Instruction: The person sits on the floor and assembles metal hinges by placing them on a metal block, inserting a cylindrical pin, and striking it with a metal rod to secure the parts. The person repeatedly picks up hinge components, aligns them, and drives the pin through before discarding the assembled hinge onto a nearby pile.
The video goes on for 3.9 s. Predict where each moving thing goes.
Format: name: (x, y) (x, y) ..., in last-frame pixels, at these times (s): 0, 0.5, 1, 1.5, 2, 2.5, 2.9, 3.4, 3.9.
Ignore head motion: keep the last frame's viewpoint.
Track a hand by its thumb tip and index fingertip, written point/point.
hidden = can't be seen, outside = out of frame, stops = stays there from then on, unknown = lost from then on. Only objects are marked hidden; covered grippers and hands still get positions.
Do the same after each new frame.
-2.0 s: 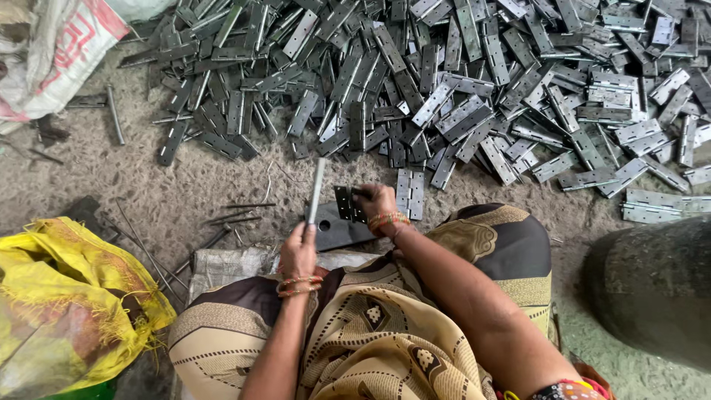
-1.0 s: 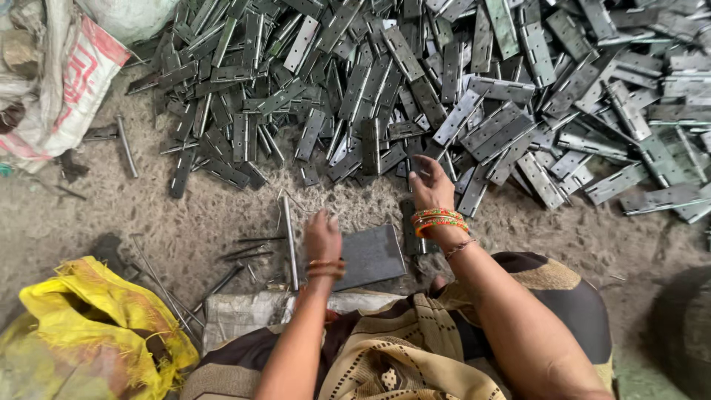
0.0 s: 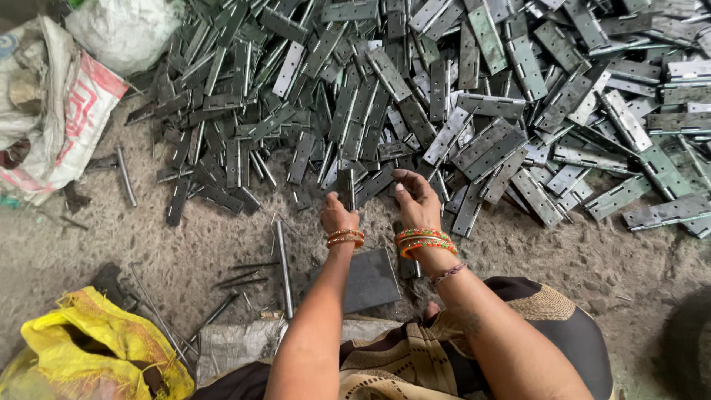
metal striking rod: (283, 269) (283, 269) (283, 269) (283, 269) (283, 269) (283, 269) (283, 269) (295, 243) (269, 252)
steel hinge: (347, 189) (343, 192) (265, 227) (346, 256) (354, 253) (347, 254) (349, 256) (369, 253) (360, 260)
left hand: (357, 210)/(334, 196) (354, 208)/(346, 208) (299, 243)/(278, 240) (352, 281)/(344, 276) (349, 282)/(346, 269) (337, 286)/(325, 271) (335, 266)/(325, 253) (308, 275)/(297, 271) (275, 270)/(282, 276)
right hand: (397, 185)/(394, 174) (392, 184)/(388, 174) (384, 202)/(378, 195) (365, 253)/(376, 243) (357, 242)/(357, 236) (347, 245)/(348, 252) (346, 245)/(354, 233) (385, 266)/(374, 243) (377, 272)/(383, 260)

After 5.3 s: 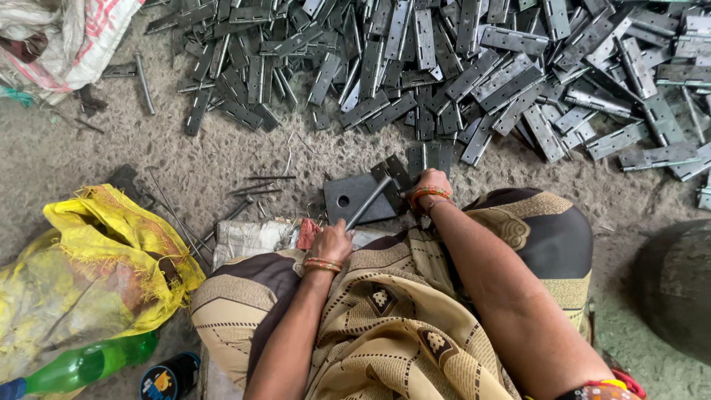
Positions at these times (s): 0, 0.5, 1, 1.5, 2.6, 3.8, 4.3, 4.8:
metal striking rod: (367, 204) (359, 203) (341, 192) (298, 169) (396, 179) (333, 162) (334, 187) (310, 197)
steel hinge: (393, 178) (400, 179) (391, 179) (384, 183) (407, 179) (398, 185) (401, 179) (449, 181)
left hand: (349, 230)/(341, 232) (349, 226)/(341, 230) (337, 220)/(329, 225) (332, 222)/(322, 197) (386, 217)/(375, 223) (349, 210)/(342, 192) (336, 211)/(336, 221) (320, 220)/(316, 225)
right hand: (400, 199)/(420, 188) (401, 202)/(417, 194) (389, 185)/(398, 171) (388, 189)/(388, 178) (398, 188)/(417, 178) (399, 190)/(401, 175) (400, 185)/(407, 176) (454, 167)/(460, 159)

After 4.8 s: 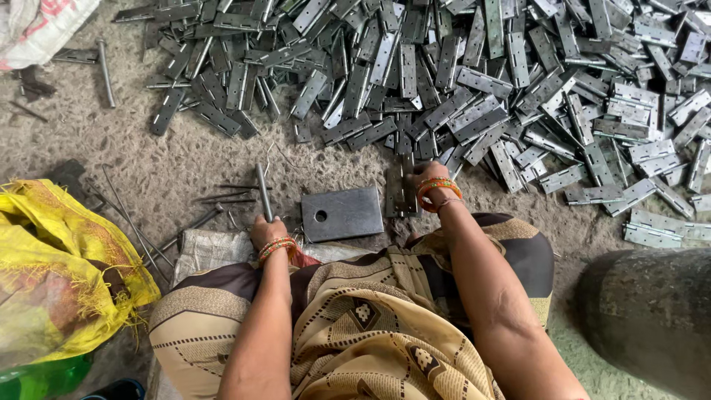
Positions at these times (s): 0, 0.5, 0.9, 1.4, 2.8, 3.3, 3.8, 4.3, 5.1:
left hand: (275, 218)/(270, 222) (279, 211)/(271, 205) (320, 195)/(315, 186) (338, 137)/(336, 117) unknown
right hand: (408, 176)/(413, 170) (426, 159)/(422, 153) (405, 141)/(402, 136) (400, 129)/(398, 125) unknown

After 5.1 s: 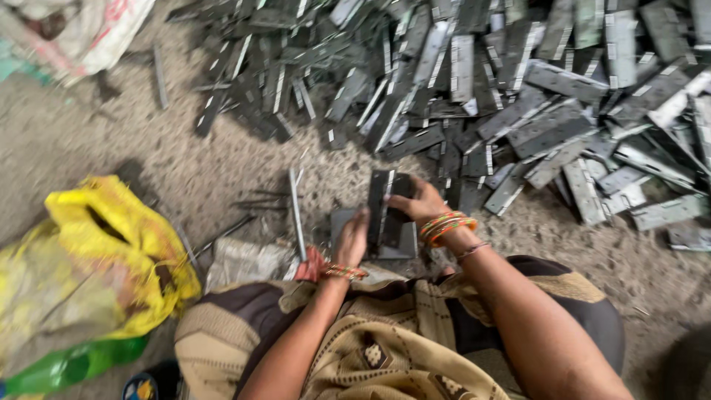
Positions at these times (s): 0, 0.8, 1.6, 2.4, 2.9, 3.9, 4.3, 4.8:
metal striking rod: (297, 213) (299, 199) (179, 202) (296, 166) (368, 213) (293, 203) (297, 189) (303, 199)
steel hinge: (389, 208) (386, 213) (384, 214) (380, 211) (385, 214) (440, 211) (447, 209) (447, 209)
left hand: (362, 211)/(369, 209) (305, 230)/(297, 224) (249, 250)/(255, 229) (307, 240)/(312, 231) (354, 249)/(350, 240) (313, 226)/(291, 218) (324, 213)/(315, 200) (393, 174)/(390, 149)
right hand: (389, 201)/(398, 182) (387, 218)/(386, 200) (388, 218)/(381, 200) (383, 217)/(378, 200) (384, 219)/(380, 203) (451, 185)/(463, 172) (479, 147)/(484, 135) (540, 126)/(540, 113)

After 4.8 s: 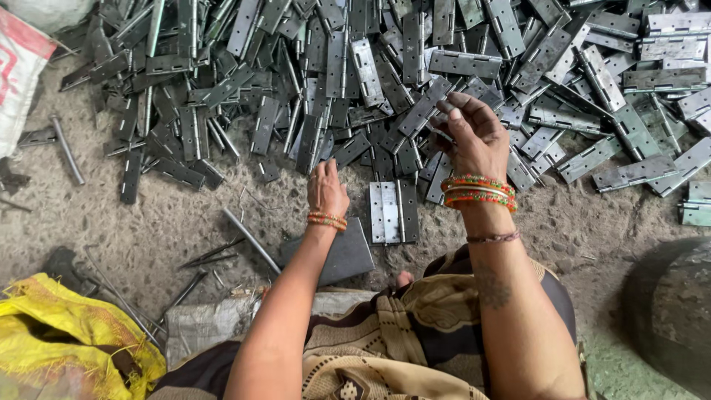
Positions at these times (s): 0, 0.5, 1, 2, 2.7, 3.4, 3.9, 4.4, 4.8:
metal striking rod: (251, 240) (251, 240) (251, 240) (251, 240) (251, 240) (251, 240) (254, 224) (162, 225) (308, 246)
steel hinge: (351, 149) (345, 168) (306, 216) (333, 226) (344, 251) (361, 222) (341, 219) (339, 226) (346, 224)
left hand: (342, 185)/(332, 161) (339, 187)/(331, 175) (299, 225)/(301, 221) unknown
right hand: (455, 110)/(453, 96) (450, 108)/(448, 95) (393, 139)/(391, 130) (336, 222)/(362, 198) (353, 241)/(353, 227) (372, 210)/(372, 197) (352, 214)/(348, 207) (351, 219)/(341, 207) (350, 218)/(341, 207)

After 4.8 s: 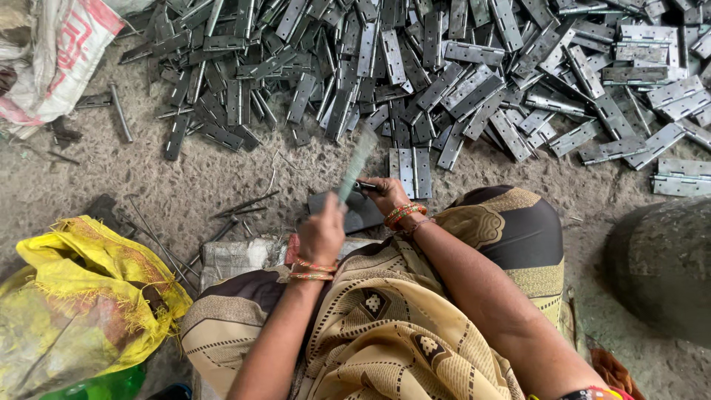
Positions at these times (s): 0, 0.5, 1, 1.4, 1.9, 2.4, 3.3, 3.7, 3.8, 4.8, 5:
metal striking rod: (354, 169) (309, 180) (272, 207) (269, 187) (270, 207) stops
steel hinge: (368, 187) (365, 189) (405, 171) (407, 177) (407, 177) (407, 177) (407, 177) (407, 177) (407, 177) hidden hidden
steel hinge: (338, 114) (338, 114) (338, 114) (338, 114) (338, 114) (332, 146) (317, 172) (336, 174) (335, 186) (366, 188) (376, 198)
left hand: (334, 200)/(330, 187) (309, 212)/(310, 214) (286, 222)/(277, 225) (292, 207)/(281, 199) (338, 140)/(323, 125) (330, 165)/(324, 160) (321, 197)/(312, 190) (337, 200)/(329, 193) (338, 199)/(329, 191) (355, 208)/(350, 211) (366, 208)/(362, 206)
right hand: (365, 194)/(358, 184) (371, 186)/(366, 173) (409, 155)/(411, 141) (407, 148)/(414, 130) (399, 118)/(397, 105) (389, 124)/(385, 115) (373, 163)/(367, 156) (367, 172)/(363, 163) (366, 172)/(363, 163) (361, 191)/(358, 178) (357, 189)/(352, 182)

